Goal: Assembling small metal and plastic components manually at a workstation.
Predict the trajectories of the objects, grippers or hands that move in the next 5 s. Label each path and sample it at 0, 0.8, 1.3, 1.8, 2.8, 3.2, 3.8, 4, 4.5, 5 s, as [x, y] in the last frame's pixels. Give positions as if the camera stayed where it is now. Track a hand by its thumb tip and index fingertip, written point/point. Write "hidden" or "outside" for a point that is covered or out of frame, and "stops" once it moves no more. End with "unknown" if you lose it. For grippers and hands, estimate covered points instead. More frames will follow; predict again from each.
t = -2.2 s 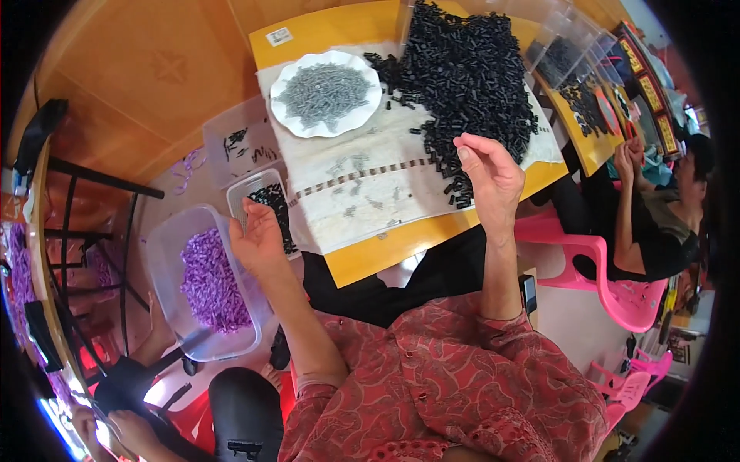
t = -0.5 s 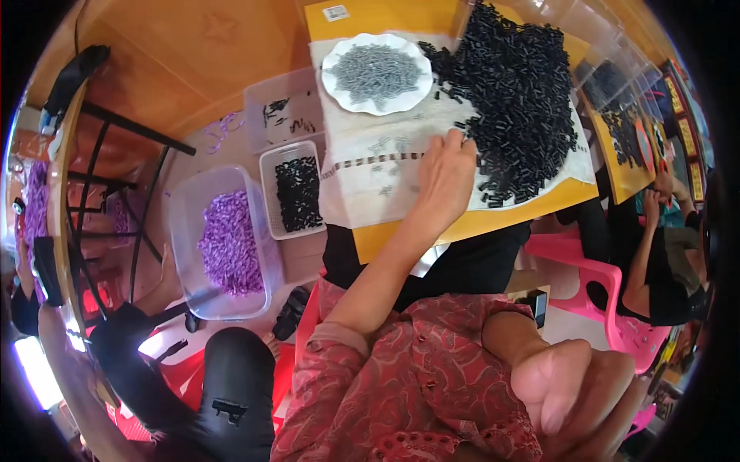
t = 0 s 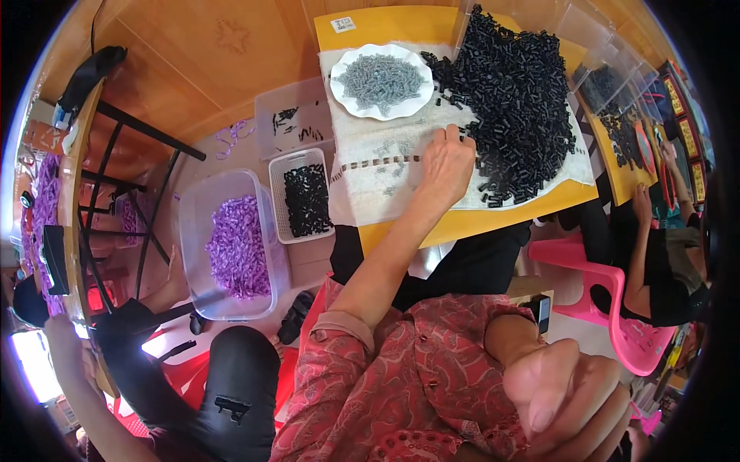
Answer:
black plastic housing: hidden [405, 169] [405, 174] [411, 178] [418, 182] [407, 176] [378, 166] [378, 167] [380, 168] [388, 170]
small black plastic insert: hidden hidden hidden [457, 151] [446, 183] [440, 180] [412, 162] hidden hidden hidden
left hand: [457, 155]/[459, 151] [402, 170]/[405, 156] [402, 181]/[404, 163] [408, 185]/[410, 165] [416, 191]/[417, 170] [400, 183]/[405, 164] [372, 171]/[373, 154] [372, 172]/[373, 156] [371, 172]/[376, 154] [378, 175]/[381, 156]
right hand: [580, 451]/[558, 449] [425, 227]/[429, 224] [477, 151]/[477, 142] [461, 160]/[462, 148] [449, 190]/[450, 178] [443, 187]/[443, 180] [422, 157]/[422, 152] [415, 155]/[417, 150] [415, 157]/[418, 154] [406, 181]/[409, 177]

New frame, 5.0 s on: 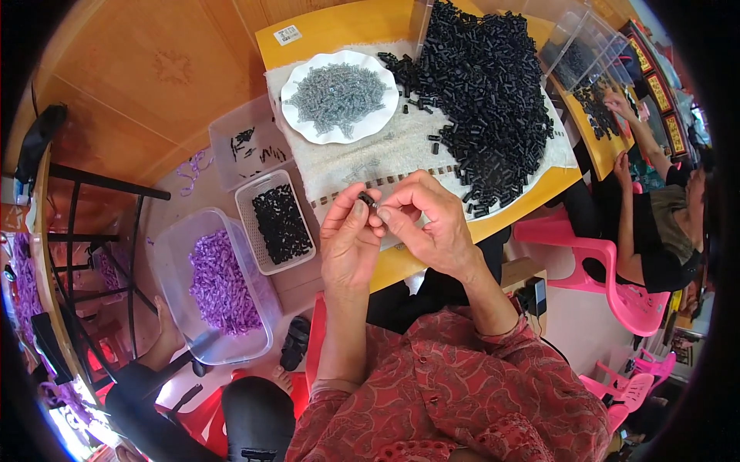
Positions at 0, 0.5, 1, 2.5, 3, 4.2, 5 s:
black plastic housing: [367, 199] [372, 200] [372, 198] [373, 196] [381, 200] [383, 208] [386, 212]
small black plastic insert: hidden hidden hidden [407, 194] [395, 208] [390, 211] [390, 217]
left hand: [356, 207]/[356, 184] [361, 208]/[363, 185] [366, 207]/[366, 186] [365, 205]/[365, 184] [373, 208]/[371, 187] [377, 213]/[377, 195] [378, 214]/[374, 179]
right hand: [389, 212]/[392, 208] [391, 214]/[394, 211] [388, 206]/[394, 206] [410, 203]/[415, 197] [399, 216]/[405, 212] [391, 219]/[398, 219] [390, 228]/[384, 197]

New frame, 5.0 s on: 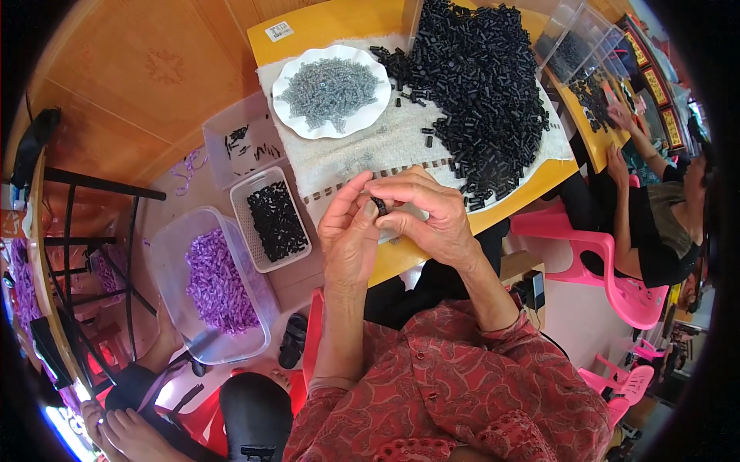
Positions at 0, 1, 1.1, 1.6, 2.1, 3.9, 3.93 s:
left hand: [371, 208]/[366, 173] [391, 224]/[378, 180] [391, 224]/[376, 181] [375, 208]/[375, 176] [375, 207]/[374, 174] [379, 200]/[382, 177] [372, 196]/[378, 175]
right hand: [383, 222]/[377, 190] [390, 216]/[391, 197] [391, 216]/[391, 197] [386, 222]/[388, 194] [385, 225]/[389, 189] [397, 190]/[398, 177] [394, 189]/[394, 176]

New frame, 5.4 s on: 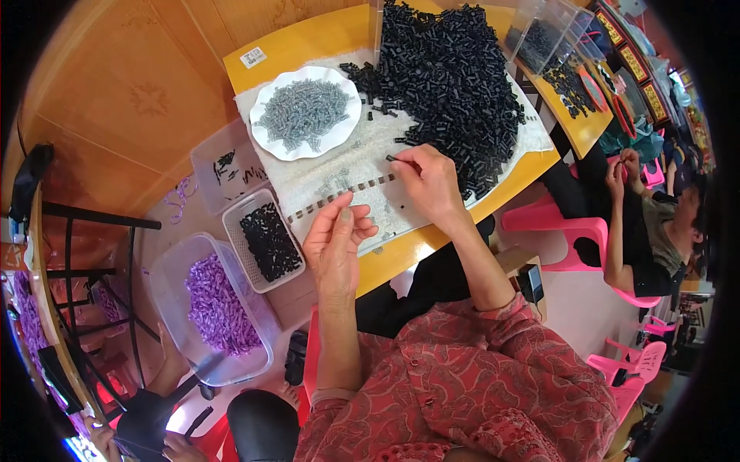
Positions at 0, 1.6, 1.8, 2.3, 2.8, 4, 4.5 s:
black plastic housing: [392, 158] [321, 208] [323, 208] [324, 208] [326, 209] [349, 211] [358, 212]
small metal spring: hidden hidden hidden hidden [351, 188] [371, 205] [364, 209]
left hand: [344, 212]/[349, 195] [310, 214]/[311, 194] [314, 213]/[316, 192] [316, 214]/[316, 194] [319, 215]/[320, 193] [346, 220]/[342, 199] [353, 221]/[348, 200]
right hand: [397, 162]/[401, 159] [356, 188]/[357, 180] [356, 185]/[357, 179] [356, 186]/[358, 181] [362, 184]/[364, 180] [377, 211]/[379, 200] [375, 212]/[374, 207]

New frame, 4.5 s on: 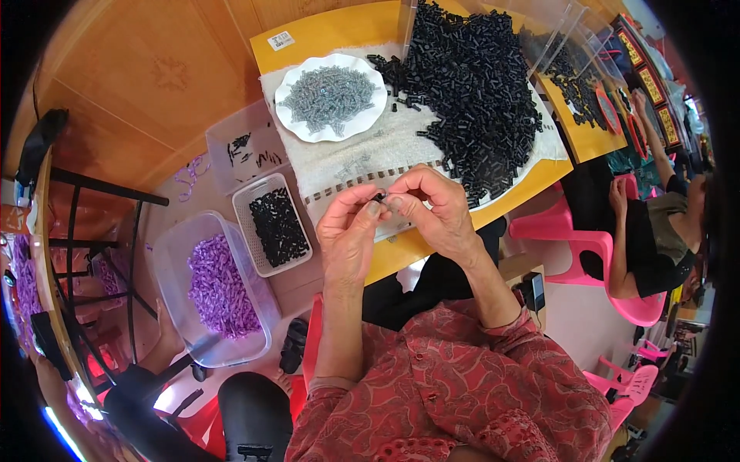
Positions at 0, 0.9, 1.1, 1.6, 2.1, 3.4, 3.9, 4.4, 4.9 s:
black plastic housing: [378, 198] [386, 207] [383, 204] [368, 205] [382, 207] [335, 195] [339, 196] [342, 196] [334, 195]
left hand: [372, 206]/[368, 186] [384, 213]/[386, 201] [376, 210]/[378, 197] [360, 207]/[367, 196] [370, 207]/[376, 191] [326, 199]/[328, 180] [330, 198]/[331, 180] [334, 199]/[334, 181] [326, 198]/[327, 180]
right hand: [395, 199]/[395, 194] [398, 208]/[406, 205] [397, 200]/[402, 203] [381, 214]/[380, 204] [402, 210]/[403, 203] [436, 143]/[434, 134] [439, 163]/[437, 156] [447, 157]/[446, 151] [441, 159]/[437, 153]

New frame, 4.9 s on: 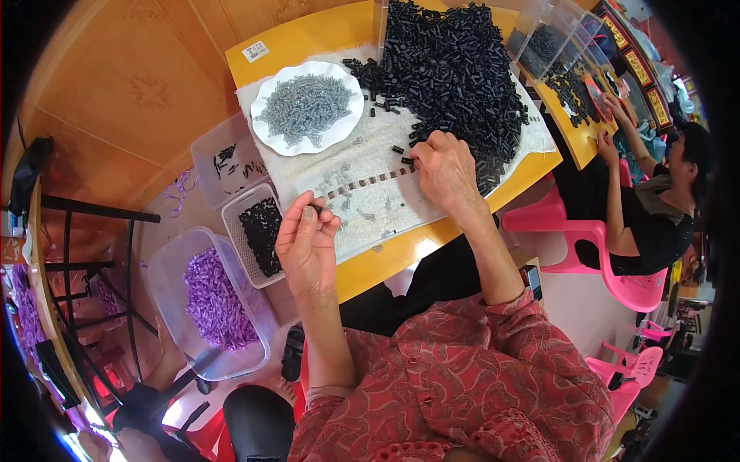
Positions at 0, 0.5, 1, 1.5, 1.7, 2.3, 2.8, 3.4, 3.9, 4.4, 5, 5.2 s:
black plastic housing: [316, 208] [342, 207] [358, 211] [354, 214] [356, 215] [359, 214] [357, 214] [356, 214] [357, 216] [360, 216] [367, 222] [368, 223]
small black plastic insert: hidden [398, 181] [379, 207] [368, 219] [367, 222] [367, 221] [365, 219] [364, 219] [365, 223] [365, 223] [369, 229] [370, 230]
left hand: [308, 212]/[308, 193] [339, 217]/[331, 190] [353, 219]/[350, 194] [348, 225]/[342, 200] [350, 225]/[344, 201] [353, 223]/[349, 200] [352, 221]/[347, 202] [353, 221]/[349, 201] [353, 224]/[351, 204] [353, 219]/[349, 191] [355, 226]/[357, 198] [356, 228]/[358, 201]
right hand: [425, 161]/[419, 155] [404, 191]/[404, 177] [388, 217]/[388, 202] [383, 228]/[380, 219] [381, 229]/[378, 221] [379, 227]/[378, 219] [376, 226]/[374, 215] [373, 228]/[374, 220] [375, 226]/[377, 210] [370, 230]/[364, 205] [372, 236]/[372, 212] [373, 238]/[376, 216]

